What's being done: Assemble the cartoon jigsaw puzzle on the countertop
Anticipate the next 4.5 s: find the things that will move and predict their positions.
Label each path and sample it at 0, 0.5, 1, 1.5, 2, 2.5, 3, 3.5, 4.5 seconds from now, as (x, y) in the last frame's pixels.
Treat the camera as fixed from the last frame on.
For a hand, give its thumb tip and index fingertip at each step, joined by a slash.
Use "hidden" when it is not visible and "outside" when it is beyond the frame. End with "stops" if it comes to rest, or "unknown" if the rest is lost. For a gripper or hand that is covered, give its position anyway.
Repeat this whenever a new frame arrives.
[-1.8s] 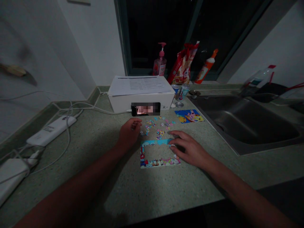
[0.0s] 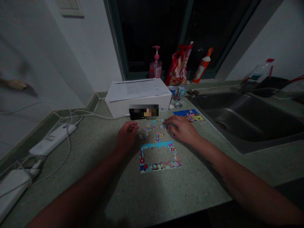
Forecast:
right hand: (170, 126)/(164, 125) (160, 128)/(162, 126) (163, 127)/(159, 127) (165, 127)/(160, 126) (168, 126)/(162, 126) (164, 128)/(161, 125) (163, 127)/(162, 128) stops

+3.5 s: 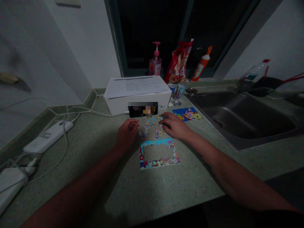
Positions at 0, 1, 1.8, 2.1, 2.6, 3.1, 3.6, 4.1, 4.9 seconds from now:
small pale puzzle piece: (161, 125) (161, 125) (162, 127) (164, 127) (170, 147) (170, 149) stops
right hand: (164, 126)/(160, 125) (163, 126)/(159, 125) (163, 127)/(162, 127) (165, 127)/(163, 125) (171, 147)/(170, 147) (171, 149)/(171, 149) (170, 148)/(170, 149) (171, 148)/(170, 151) (171, 150)/(170, 153)

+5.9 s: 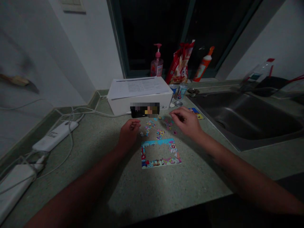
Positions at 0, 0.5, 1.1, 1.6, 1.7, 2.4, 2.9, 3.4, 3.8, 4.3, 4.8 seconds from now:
right hand: (173, 115)/(171, 117) (172, 121)/(169, 122) (170, 123)/(167, 124) (170, 123)/(167, 124) (169, 123)/(166, 124) (171, 122)/(168, 122) (176, 118)/(176, 110) (170, 123)/(167, 123) (171, 125)/(168, 127) (169, 127)/(167, 128) (164, 133)/(161, 130)

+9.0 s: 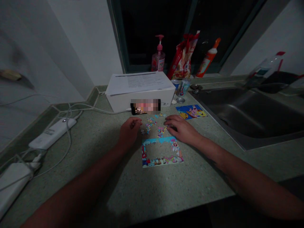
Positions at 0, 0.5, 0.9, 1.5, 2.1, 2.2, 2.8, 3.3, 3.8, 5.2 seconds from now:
yellow and pink puzzle piece: (163, 130) (163, 130) (163, 130) (163, 130) (163, 130) (163, 130) (164, 131) (163, 133) (160, 152) (159, 155)
right hand: (168, 128)/(164, 126) (169, 128)/(164, 126) (167, 129)/(165, 128) (165, 130)/(162, 130) (165, 132)/(161, 129) (167, 131)/(161, 128) (163, 132)/(162, 129) (164, 132)/(165, 133) (160, 150)/(160, 151) (161, 154)/(158, 154)

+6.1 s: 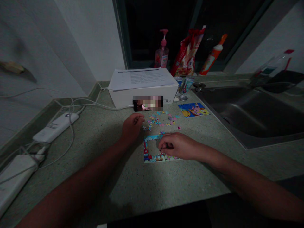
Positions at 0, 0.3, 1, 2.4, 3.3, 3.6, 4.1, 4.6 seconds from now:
left hand: (142, 118)/(144, 118) (142, 118)/(143, 118) (142, 118)/(143, 118) (142, 118)/(143, 118) (141, 118)/(143, 118) (145, 121)/(147, 121) stops
right hand: (163, 151)/(160, 151) (164, 151)/(162, 153) (163, 148)/(160, 151) (166, 133)/(162, 135) (169, 127)/(165, 128) stops

